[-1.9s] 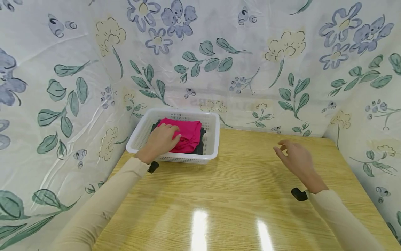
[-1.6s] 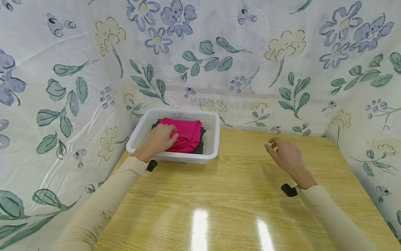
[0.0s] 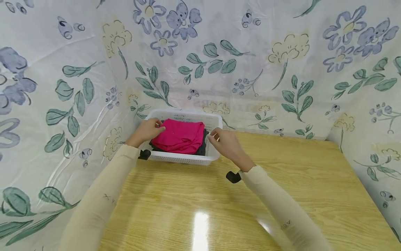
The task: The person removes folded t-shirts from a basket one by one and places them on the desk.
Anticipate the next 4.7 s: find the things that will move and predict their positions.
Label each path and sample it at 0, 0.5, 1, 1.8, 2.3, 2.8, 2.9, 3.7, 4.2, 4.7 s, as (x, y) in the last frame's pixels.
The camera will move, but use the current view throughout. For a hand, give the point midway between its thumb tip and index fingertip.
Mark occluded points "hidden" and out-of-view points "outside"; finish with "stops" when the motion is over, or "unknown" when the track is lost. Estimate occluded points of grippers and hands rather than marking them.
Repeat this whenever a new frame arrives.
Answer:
folded pink t-shirt: (180, 136) (180, 136) (179, 136) (178, 135) (178, 135) (178, 135) (178, 135) (178, 135) (180, 133) (187, 130)
left hand: (154, 127) (151, 130) (152, 134) (155, 134) (157, 134) (155, 134) (156, 131) (159, 131) (159, 128) (166, 125)
right hand: (200, 136) (189, 142) (185, 139) (183, 137) (181, 135) (181, 135) (182, 134) (179, 132) (182, 129) (190, 125)

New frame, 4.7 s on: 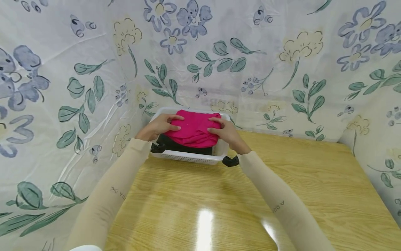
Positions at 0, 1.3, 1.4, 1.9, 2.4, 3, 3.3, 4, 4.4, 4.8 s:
folded pink t-shirt: (195, 129) (231, 129) (234, 130) (247, 132) (255, 135) (259, 142) (259, 144) (259, 146) stops
left hand: (173, 124) (208, 124) (211, 125) (223, 128) (231, 131) (236, 137) (237, 140) (235, 145) stops
right hand: (198, 124) (235, 125) (238, 125) (250, 127) (257, 131) (259, 137) (258, 139) (256, 141) (257, 142) (261, 143)

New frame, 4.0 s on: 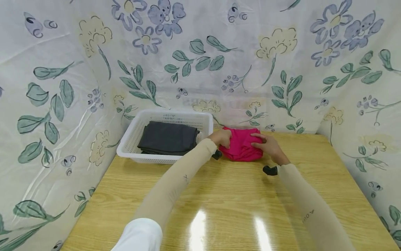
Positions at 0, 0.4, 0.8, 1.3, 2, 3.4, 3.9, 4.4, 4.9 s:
left hand: (219, 144) (220, 147) (220, 144) (223, 140) (208, 131) (145, 129) (138, 130) (140, 128) (143, 133)
right hand: (240, 139) (241, 140) (244, 140) (245, 134) (228, 129) (177, 132) (176, 136) (175, 138) (174, 140)

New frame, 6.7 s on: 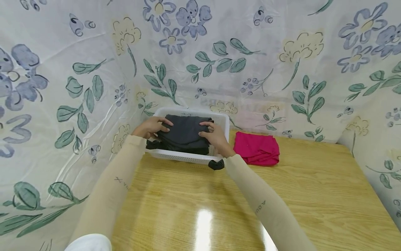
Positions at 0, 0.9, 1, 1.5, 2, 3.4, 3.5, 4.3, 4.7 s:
folded dark gray t-shirt: (186, 131) (195, 128) (197, 128) (206, 127) (218, 125) (256, 130) (258, 131) (279, 137) (289, 140)
left hand: (162, 127) (169, 122) (170, 122) (178, 122) (190, 120) (226, 125) (228, 126) (248, 132) (258, 135)
right hand: (189, 128) (202, 124) (204, 124) (214, 124) (228, 123) (267, 130) (269, 131) (291, 138) (301, 141)

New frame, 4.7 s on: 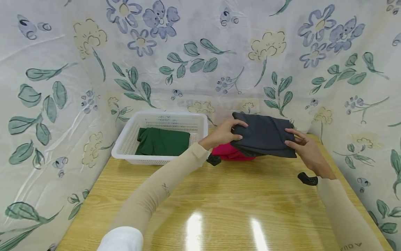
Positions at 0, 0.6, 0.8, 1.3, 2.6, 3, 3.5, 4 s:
folded dark gray t-shirt: (263, 135) (280, 139) (283, 141) (285, 144) (283, 148) (282, 149) stops
left hand: (234, 132) (249, 136) (253, 137) (256, 142) (256, 146) (254, 149) (253, 150) (252, 141)
right hand: (274, 135) (288, 139) (291, 141) (292, 142) (289, 144) (290, 146) (296, 143) (286, 136)

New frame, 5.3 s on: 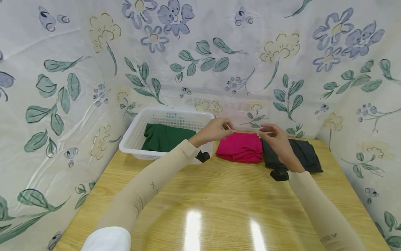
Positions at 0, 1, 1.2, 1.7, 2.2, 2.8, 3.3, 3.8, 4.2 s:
left hand: (223, 131) (187, 124) (181, 123) (163, 121) (153, 122) (149, 124) (147, 132) stops
right hand: (249, 129) (211, 129) (203, 129) (186, 134) (176, 135) (174, 138) (174, 140) (173, 138) (173, 137)

